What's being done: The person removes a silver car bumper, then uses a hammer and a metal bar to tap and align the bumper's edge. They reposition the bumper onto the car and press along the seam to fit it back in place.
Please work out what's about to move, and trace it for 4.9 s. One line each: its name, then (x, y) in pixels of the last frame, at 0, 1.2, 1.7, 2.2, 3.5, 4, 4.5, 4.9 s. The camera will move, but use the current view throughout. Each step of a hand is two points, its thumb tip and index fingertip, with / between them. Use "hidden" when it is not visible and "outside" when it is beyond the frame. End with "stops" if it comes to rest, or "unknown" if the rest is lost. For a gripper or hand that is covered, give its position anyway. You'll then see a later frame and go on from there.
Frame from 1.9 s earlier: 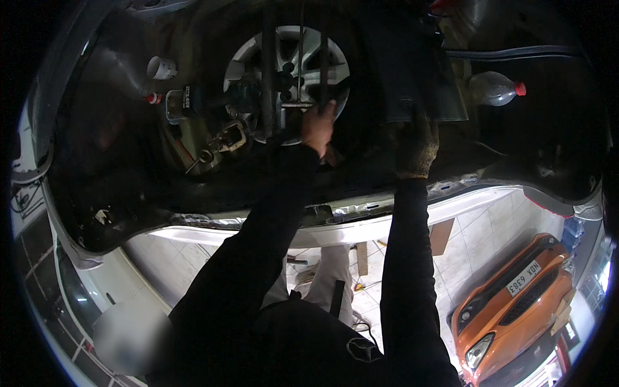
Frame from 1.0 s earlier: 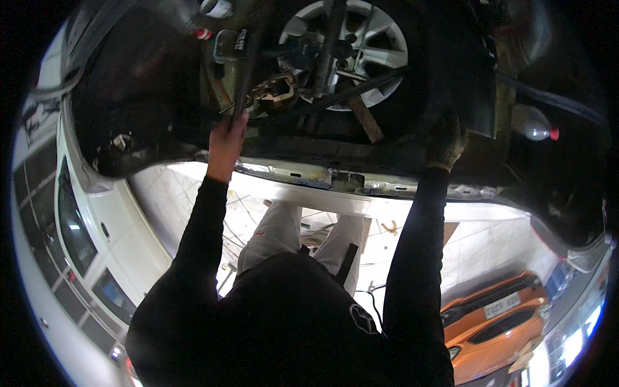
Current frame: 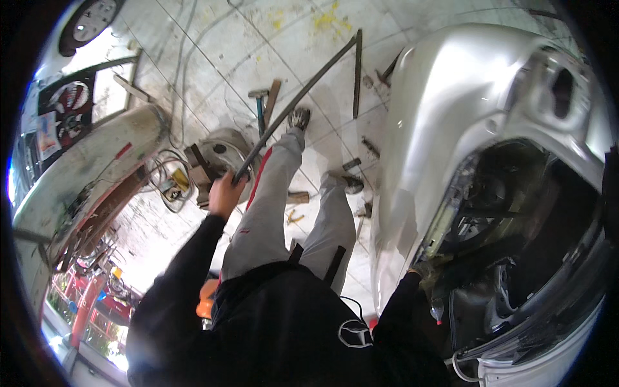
long dark metal bar: (293, 104) (307, 191) hidden hidden hidden hidden hidden hidden
black rubber trunk seal: (453, 325) (453, 325) (453, 325) (453, 325) (428, 335) (434, 339) (425, 361) (388, 357)
left hand: (245, 179)/(234, 182) (331, 140)/(330, 136) (430, 229)/(429, 219) (452, 224)/(459, 223) (405, 280)/(412, 277) (414, 284)/(420, 278) (407, 326)/(411, 316) (375, 361)/(380, 354)
right hand: (429, 261)/(439, 260) (431, 259)/(431, 258) (432, 276)/(427, 272) (438, 269)/(439, 273) (434, 250)/(431, 247) (441, 284)/(442, 281) (407, 332)/(415, 321) (379, 350)/(392, 340)

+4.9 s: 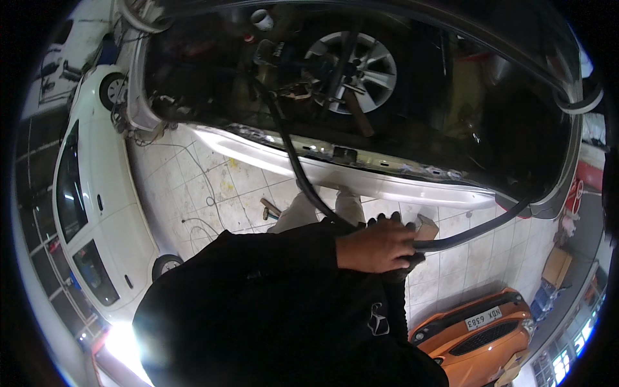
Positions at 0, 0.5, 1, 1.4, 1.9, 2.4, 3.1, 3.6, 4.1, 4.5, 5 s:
black rubber trunk seal: (421, 246) (334, 236) (259, 157) (214, 180) (186, 124) (180, 134) (174, 136) (195, 140) (219, 165) (234, 88) (235, 97)
left hand: (405, 267)/(409, 252) (254, 107)/(265, 108) (222, 192)/(220, 182) (191, 163)/(196, 154) (128, 55)/(125, 54) (152, 35)/(150, 34) (160, 30)/(160, 33) (154, 32)/(150, 29) (169, 104)/(177, 98) (141, 97)/(141, 84) (155, 104)/(150, 90)
right hand: (430, 247)/(416, 223) (479, 309)/(474, 284) (408, 202)/(420, 200) (180, 139)/(186, 131) (171, 138)/(182, 134) (206, 150)/(204, 136) (184, 140)/(194, 128) (163, 62)/(170, 51) (178, 12)/(175, 4) (186, 8)/outside outside

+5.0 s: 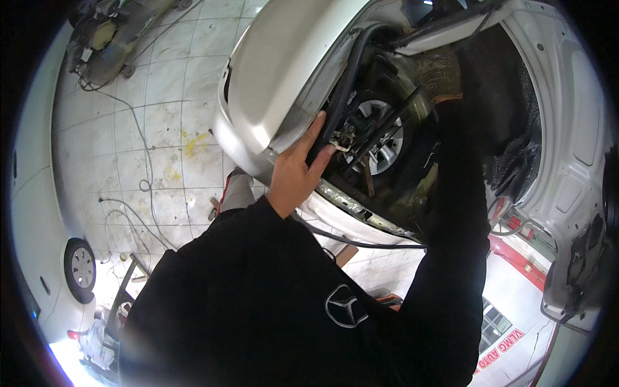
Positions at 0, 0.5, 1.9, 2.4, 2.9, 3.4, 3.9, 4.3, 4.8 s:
black rubber trunk seal: (321, 140) (289, 150) (328, 146) (308, 142) (280, 161) (281, 174) (294, 179) (291, 154) (285, 182)
left hand: (328, 147)/(321, 114) (298, 151)/(291, 132) (313, 183)/(318, 144) (302, 169)/(294, 132) (280, 175)/(270, 164) (278, 193)/(269, 180) (287, 210)/(277, 197) (287, 164)/(280, 146) (362, 33)/(359, 18)
right hand: (426, 54)/(424, 43) (337, 94)/(325, 75) (350, 42)/(365, 50) (355, 46)/(362, 50) (319, 82)/(337, 77) (331, 88)/(336, 69) (352, 63)/(352, 46) (350, 51)/(351, 29) (407, 58)/(417, 51)

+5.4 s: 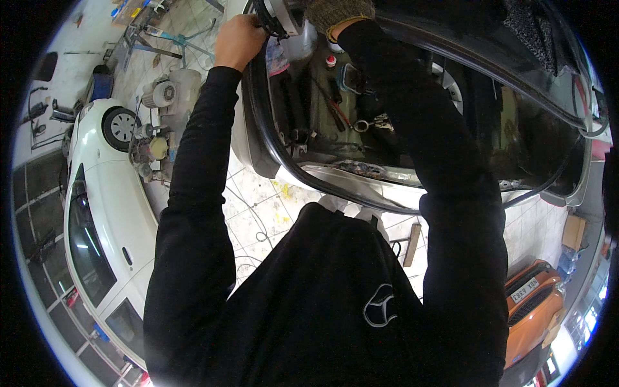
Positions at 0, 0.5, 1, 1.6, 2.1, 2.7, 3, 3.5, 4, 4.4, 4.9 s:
black rubber trunk seal: (314, 182) (315, 186) (307, 184) (307, 180) (307, 182) (345, 198) (346, 200) (342, 192) (363, 196) (373, 192) (370, 198)
left hand: (267, 25)/(259, 21) (260, 24)/(256, 25) (259, 17)/(261, 12) (283, 24)/(297, 13) (253, 58)/(246, 47) (271, 93)/(256, 104) (266, 99)/(246, 101) (290, 171)/(288, 180) (289, 159)/(283, 169) (308, 158)/(309, 162) (313, 170)/(310, 169)
right hand: (313, 2)/outside (312, 1)/outside (340, 23)/(348, 12) (332, 19)/(342, 18) (321, 2)/outside (283, 184)/(286, 172) (282, 184)/(291, 171) (409, 207)/(397, 207) (423, 214)/(426, 207) (425, 219)/(429, 216) (433, 223)/(436, 223)

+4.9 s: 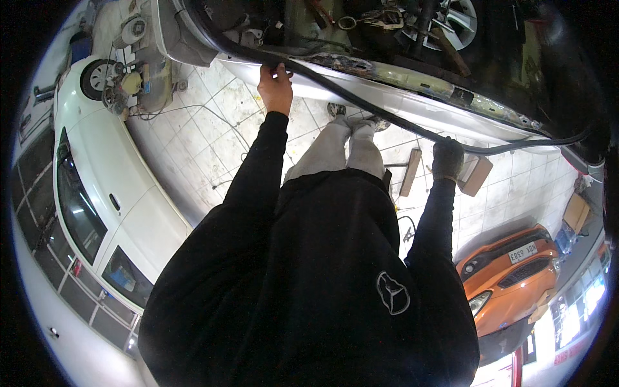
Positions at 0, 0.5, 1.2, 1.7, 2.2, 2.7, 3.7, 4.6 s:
black rubber trunk seal: (358, 101) (357, 96) (347, 99) (318, 57) (305, 59) (311, 50) (320, 52) (335, 41)
left hand: (282, 64)/(278, 65) (280, 62)/(278, 66) (289, 66)/(281, 69) (331, 66)/(326, 65) (324, 64)/(316, 64) (322, 66)/(319, 66) (325, 64)/(328, 60) (341, 72)/(330, 70)
right hand: (438, 145)/(442, 146) (434, 141)/(435, 142) (428, 139)/(425, 142) (323, 64)/(325, 42) (285, 45)/(290, 24) (318, 44)/(308, 33) (314, 57)/(319, 42) (342, 64)/(337, 55)

